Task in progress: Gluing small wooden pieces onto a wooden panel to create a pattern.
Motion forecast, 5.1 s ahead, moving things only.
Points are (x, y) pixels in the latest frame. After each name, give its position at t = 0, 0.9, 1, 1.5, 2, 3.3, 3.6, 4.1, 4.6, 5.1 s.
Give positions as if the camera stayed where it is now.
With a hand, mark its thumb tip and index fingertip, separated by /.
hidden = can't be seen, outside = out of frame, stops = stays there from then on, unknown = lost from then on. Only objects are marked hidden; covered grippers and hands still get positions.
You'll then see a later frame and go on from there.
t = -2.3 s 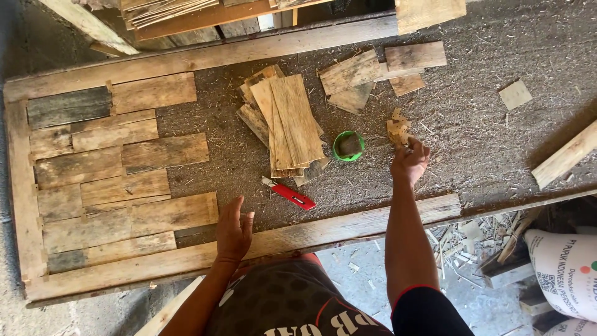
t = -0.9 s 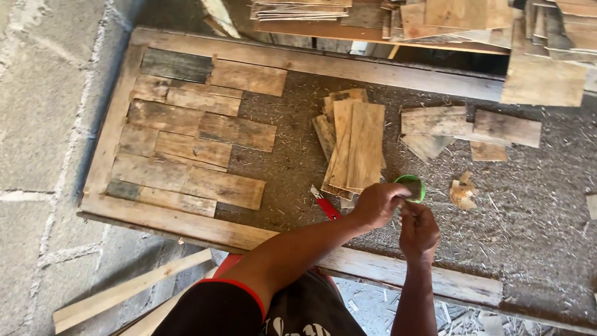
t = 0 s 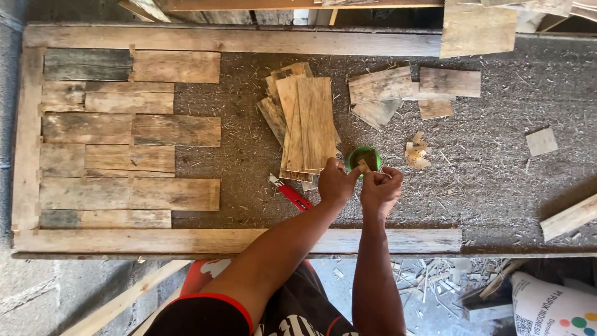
small strip of brown paper tape: (365, 167) (368, 170) (368, 170) (367, 168) hidden (112, 145) (63, 150) (60, 149) stops
left hand: (365, 168)/(343, 170) (359, 163)/(349, 153) (361, 166)/(350, 147) (359, 166)/(348, 151) (357, 164)/(348, 154) (112, 178)/(107, 175) (81, 170)/(58, 160) (81, 167)/(58, 150) (76, 169)/(62, 153) (81, 167)/(68, 148)
right hand: (368, 170)/(384, 169) (378, 174)/(393, 169) (378, 173)/(390, 167) (384, 173)/(388, 166) (366, 166)/(373, 166) (134, 142)/(143, 144) (86, 142)/(91, 141) (77, 143)/(84, 142) stops

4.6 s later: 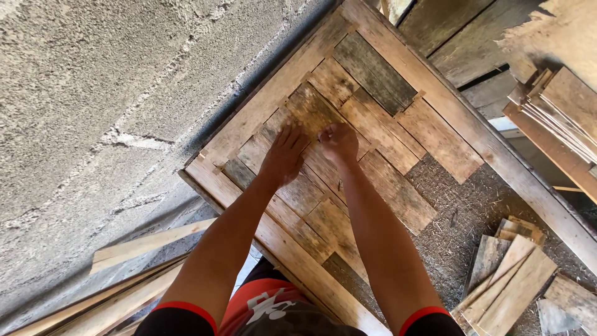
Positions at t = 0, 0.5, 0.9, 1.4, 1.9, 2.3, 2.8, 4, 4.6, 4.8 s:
left hand: (303, 156)/(306, 134) (307, 157)/(314, 133) (309, 157)/(313, 134) (306, 157)/(313, 135) (307, 154)/(304, 124) (304, 153)/(308, 126) (305, 157)/(312, 134) (358, 194)/(354, 169) (418, 318)/(425, 292) (418, 321)/(423, 295)
right hand: (321, 135)/(322, 135) (321, 134)/(320, 133) (320, 127)/(333, 128) (321, 130)/(334, 128) (317, 131)/(333, 129) (309, 138)/(330, 126) (320, 129)/(336, 127) outside outside outside

